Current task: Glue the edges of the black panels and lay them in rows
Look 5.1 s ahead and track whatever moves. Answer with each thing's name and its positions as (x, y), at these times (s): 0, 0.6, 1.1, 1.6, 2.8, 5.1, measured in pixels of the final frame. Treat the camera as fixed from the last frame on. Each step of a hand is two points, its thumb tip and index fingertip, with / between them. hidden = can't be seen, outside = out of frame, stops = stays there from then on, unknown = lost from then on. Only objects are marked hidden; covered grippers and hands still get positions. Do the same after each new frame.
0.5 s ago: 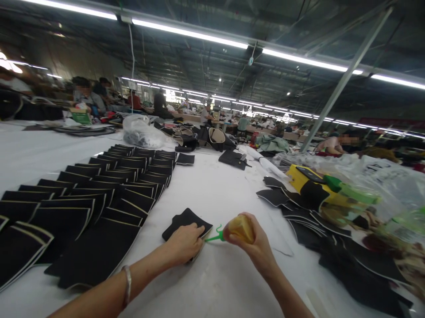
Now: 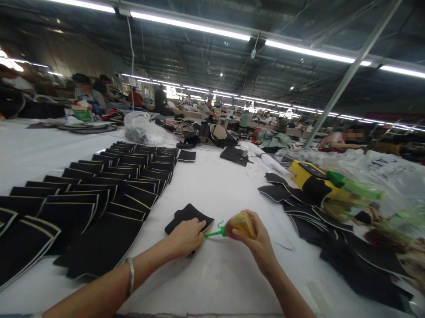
glue squeeze bottle with green nozzle: (240, 226) (235, 240) (239, 234) (245, 226) (240, 245) (329, 208)
black fabric panel: (189, 223) (189, 224) (189, 224) (190, 224) (191, 224) (203, 154)
left hand: (201, 231)/(207, 226) (200, 231)/(205, 231) (201, 231)/(207, 226) (201, 232)/(207, 226) (201, 232)/(207, 226) (208, 164)/(207, 166)
right hand: (234, 231)/(241, 215) (232, 242)/(237, 223) (233, 240)/(242, 222) (239, 230)/(248, 215) (234, 247)/(243, 231) (343, 210)/(316, 198)

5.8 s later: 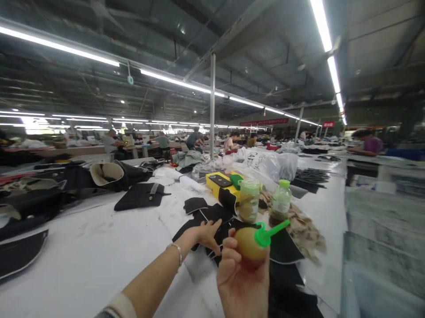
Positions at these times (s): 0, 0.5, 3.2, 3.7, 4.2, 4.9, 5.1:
glue squeeze bottle with green nozzle: (252, 245) (245, 247) hidden (242, 250) (169, 296) outside outside
black fabric panel: hidden hidden (205, 229) outside hidden hidden hidden

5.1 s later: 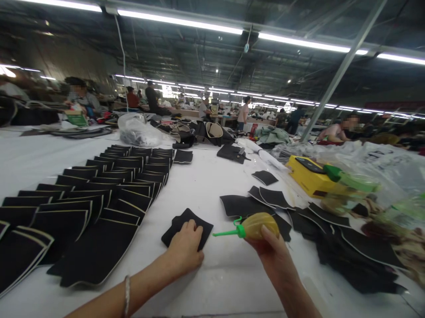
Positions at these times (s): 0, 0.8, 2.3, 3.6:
glue squeeze bottle with green nozzle: (259, 228) (240, 231) (234, 235) (230, 244)
left hand: (198, 251)/(202, 236) (194, 235)/(203, 235) (192, 238)/(202, 235) (193, 239)/(202, 234)
right hand: (263, 227)/(260, 218) (231, 235)/(246, 214) (225, 240)/(237, 220) (222, 251)/(234, 228)

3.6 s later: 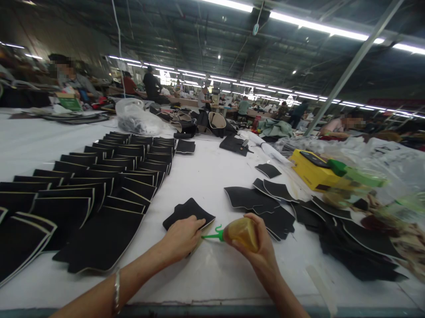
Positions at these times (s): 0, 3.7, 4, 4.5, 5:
glue squeeze bottle with green nozzle: (240, 234) (358, 211) (335, 207) (284, 210) (274, 227)
black fabric panel: (189, 219) (186, 146) stops
black fabric panel: (268, 170) (275, 156) (220, 193) (184, 234) (184, 232)
left hand: (200, 228)/(208, 224) (266, 148)/(267, 147) (227, 173)/(234, 183) (202, 247)/(202, 230) (200, 252)/(203, 239)
right hand: (232, 241)/(243, 219) (369, 214)/(335, 194) (353, 211)/(321, 193) (294, 209)/(286, 200) (278, 228)/(274, 214)

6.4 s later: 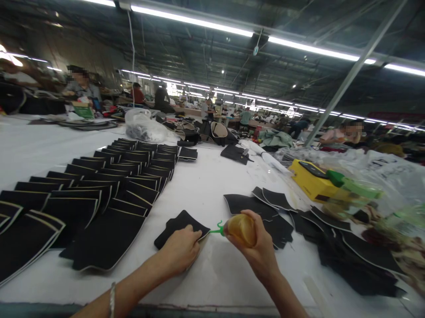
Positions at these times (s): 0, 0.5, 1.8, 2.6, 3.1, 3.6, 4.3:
glue squeeze bottle with green nozzle: (240, 230) (239, 237) (237, 253) (242, 242) (232, 264) (285, 229) (297, 197)
black fabric panel: (182, 231) (183, 232) (183, 233) (183, 232) (183, 232) (182, 238) (208, 186)
left hand: (196, 240)/(202, 240) (197, 241)/(204, 237) (197, 241)/(203, 234) (197, 241)/(203, 234) (197, 241)/(204, 232) (197, 239)/(202, 232) (200, 178)/(188, 185)
right hand: (230, 235)/(242, 214) (230, 241)/(241, 219) (228, 263)/(239, 234) (235, 249)/(246, 226) (230, 270)/(239, 238) (295, 223)/(275, 216) (310, 190)/(294, 187)

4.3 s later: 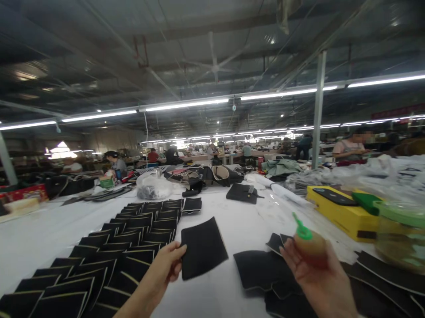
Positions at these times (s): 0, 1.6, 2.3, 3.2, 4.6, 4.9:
glue squeeze bottle with green nozzle: (310, 246) hidden (319, 249) (270, 276) (234, 296) (224, 294)
black fabric panel: (203, 248) (192, 206) stops
black fabric panel: (256, 269) (256, 269) (227, 257) (183, 313) (178, 312) (177, 311)
left hand: (189, 243)/(179, 253) (204, 208)/(204, 211) (226, 252)/(227, 251) outside outside/(206, 293) outside/(206, 294)

